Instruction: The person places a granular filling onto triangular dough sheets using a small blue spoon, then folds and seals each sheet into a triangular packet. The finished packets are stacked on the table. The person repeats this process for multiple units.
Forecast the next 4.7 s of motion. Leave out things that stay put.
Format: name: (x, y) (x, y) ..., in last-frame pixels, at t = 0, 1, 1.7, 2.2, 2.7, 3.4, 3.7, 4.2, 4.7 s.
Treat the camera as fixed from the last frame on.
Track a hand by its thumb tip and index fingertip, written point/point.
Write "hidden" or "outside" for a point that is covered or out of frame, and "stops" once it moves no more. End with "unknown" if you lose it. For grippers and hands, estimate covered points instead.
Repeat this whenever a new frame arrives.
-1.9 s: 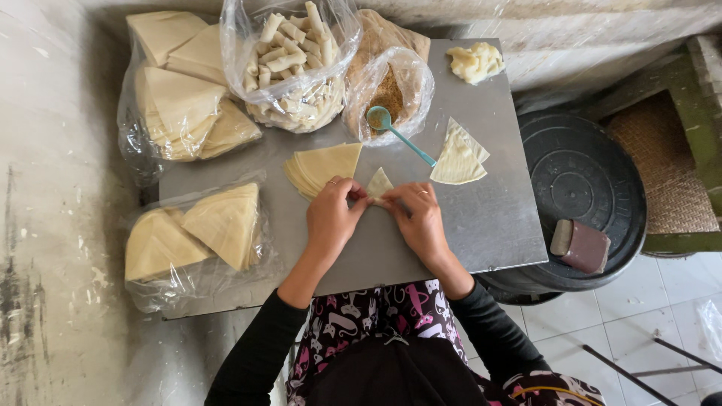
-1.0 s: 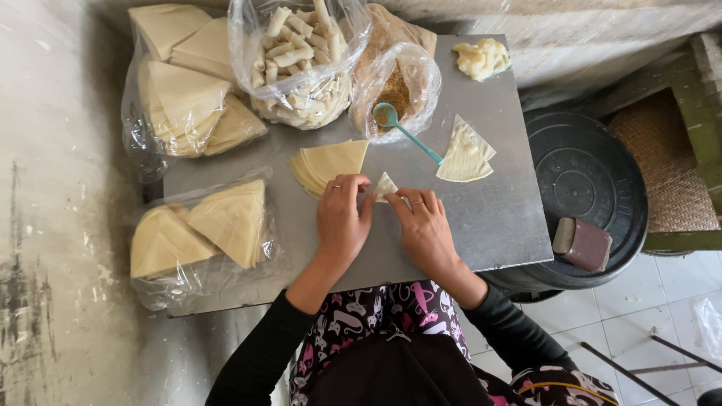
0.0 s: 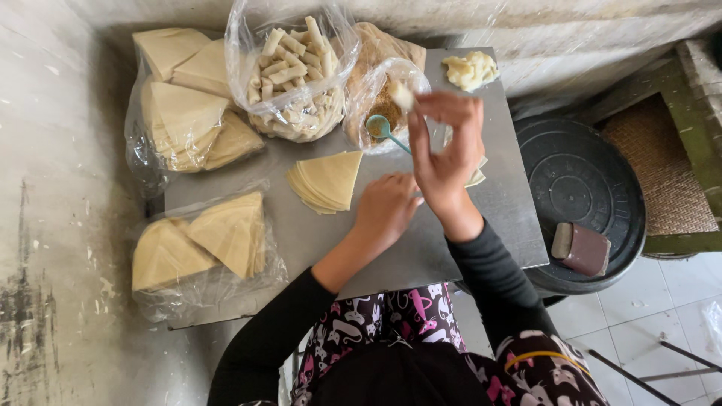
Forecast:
small blue spoon: (394, 139) (394, 139) (394, 139) (394, 139) (394, 139) (402, 119) (401, 115) (401, 125) (413, 120)
triangular dough wrapper: (402, 96) (260, 45) stops
triangular dough wrapper: (477, 176) (462, 158) (493, 142) (399, 175) (409, 184) stops
left hand: (419, 200)/(412, 191) (442, 160)/(438, 152) (447, 211)/(447, 172) (381, 149)/(369, 158) (398, 197)/(383, 183) (402, 194)/(387, 178) (402, 196)/(387, 180) (402, 196)/(385, 177) (402, 197)/(385, 172)
right hand: (413, 111)/(424, 105) (453, 188)/(454, 179) (523, 137)/(511, 138) (417, 204)/(406, 189) (431, 135)/(439, 119) (431, 128)/(431, 120) (423, 119)/(424, 113) (420, 130)/(421, 124) (437, 124)/(435, 118)

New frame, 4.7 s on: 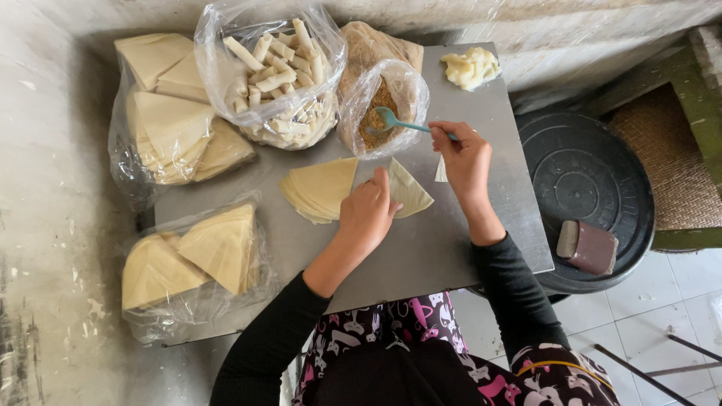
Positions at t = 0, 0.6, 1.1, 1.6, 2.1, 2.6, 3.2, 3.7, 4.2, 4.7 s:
small blue spoon: (410, 125) (438, 194) (430, 199) (435, 196) (421, 140) (398, 133) stops
left hand: (399, 205)/(381, 180) (404, 209)/(376, 176) (406, 209)/(378, 175) (398, 215)/(378, 172) (396, 212)/(381, 172) (386, 210)/(379, 177) (392, 213)/(379, 183) (394, 212)/(380, 180) (405, 214)/(389, 173) (397, 209)/(388, 193)
right hand: (434, 130)/(432, 124) (464, 203)/(462, 193) (461, 210)/(462, 204) (465, 207)/(466, 202) (457, 149)/(454, 143) (422, 204)/(434, 188) (414, 206)/(396, 180) (420, 204)/(399, 178) (406, 215)/(404, 174) (410, 209)/(405, 169)

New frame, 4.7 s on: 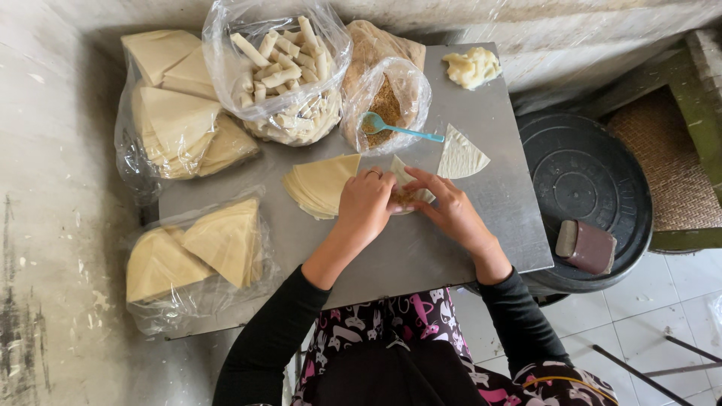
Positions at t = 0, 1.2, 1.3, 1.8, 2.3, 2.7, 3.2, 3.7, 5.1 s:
left hand: (400, 207)/(391, 190) (384, 209)/(376, 200) (386, 205)/(377, 200) (386, 196)/(389, 190) (400, 203)/(394, 184) (401, 202)/(392, 182) (396, 218)/(393, 201) (398, 211)/(396, 203) (396, 203)/(388, 190)
right hand: (413, 207)/(409, 167) (429, 198)/(436, 193) (430, 197)/(440, 191) (429, 198)/(438, 194) (423, 198)/(430, 195) (418, 207)/(415, 197) (418, 214)/(406, 197) (409, 213)/(407, 201) (408, 196)/(408, 189)

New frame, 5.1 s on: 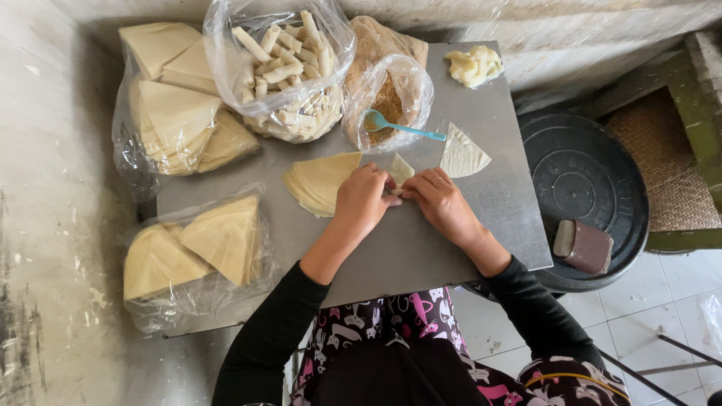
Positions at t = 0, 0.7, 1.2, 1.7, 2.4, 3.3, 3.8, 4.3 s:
triangular dough wrapper: (400, 178) (403, 178) (399, 174) (400, 173) (400, 172) (361, 30) (268, 56) (268, 56)
triangular dough wrapper: (461, 155) (461, 155) (461, 155) (461, 155) (461, 155) (461, 155) (461, 153) (502, 137)
left hand: (397, 202)/(389, 189) (401, 192)/(393, 186) (394, 179)/(385, 180) (394, 182)/(389, 183) (393, 165)/(385, 154) (400, 160)/(395, 151) (407, 170)/(405, 169) (409, 170)/(405, 168)
right hand: (408, 195)/(409, 187) (409, 192)/(409, 185) (409, 178)/(410, 173) (411, 186)/(410, 177) (426, 195)/(408, 170) (373, 72)/(380, 58) (458, 182)/(455, 172) (527, 127)/(517, 123)

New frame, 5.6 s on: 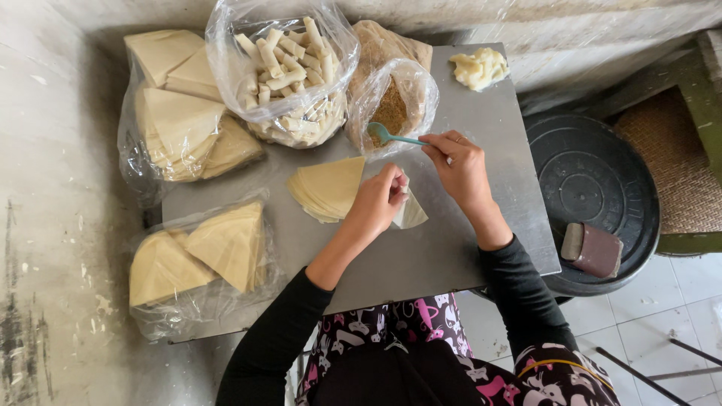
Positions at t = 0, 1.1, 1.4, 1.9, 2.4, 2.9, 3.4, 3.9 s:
small blue spoon: (403, 139) (433, 192) (427, 193) (402, 133) stops
triangular dough wrapper: (408, 208) (404, 189) (402, 188) (404, 188) (398, 187) (395, 180) stops
left hand: (408, 193)/(401, 180) (386, 200)/(380, 174) (388, 205)/(381, 175) (397, 209)/(389, 180) (379, 210)/(386, 187) (386, 192)/(385, 185) (387, 189)/(386, 184) (386, 181)/(379, 179)
right hand: (426, 148)/(423, 137) (455, 205)/(455, 192) (457, 203)/(458, 193) (424, 188)/(440, 175) (414, 201)/(423, 188) (402, 204)/(409, 180) (407, 196)/(407, 187) (405, 185)/(413, 177)

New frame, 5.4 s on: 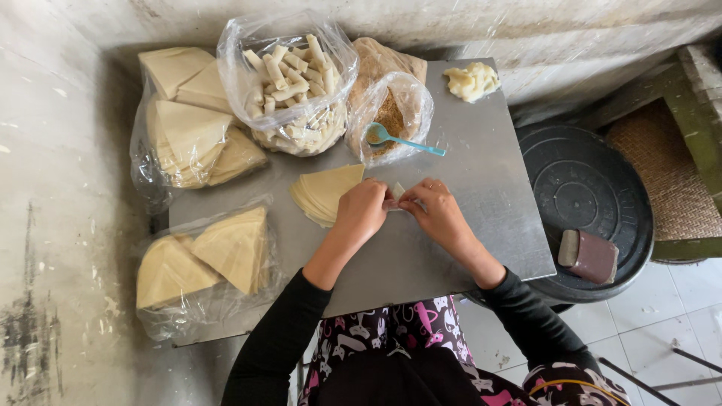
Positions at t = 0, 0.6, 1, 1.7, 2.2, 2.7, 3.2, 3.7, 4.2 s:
triangular dough wrapper: (396, 196) (397, 186) (394, 153) (295, 58) stops
stack of triangular dough sheets: (324, 192) (324, 192) (337, 193) (393, 186) (427, 176) (438, 170) (436, 174) (436, 178) (435, 184)
left hand: (396, 202)/(387, 202) (355, 183)/(339, 175) (334, 192)/(317, 171) (398, 189)/(391, 166) (410, 197)/(412, 170) (412, 189)/(413, 170) (415, 186)/(410, 176) (413, 184)/(409, 171) (403, 182)/(400, 178)
right hand: (406, 203)/(406, 198) (420, 195)/(398, 164) (397, 159)/(410, 146) (434, 179)/(432, 173) (425, 192)/(429, 179) (426, 192)/(430, 180) (425, 190)/(431, 181) (424, 197)/(430, 181) (464, 162)/(457, 162)

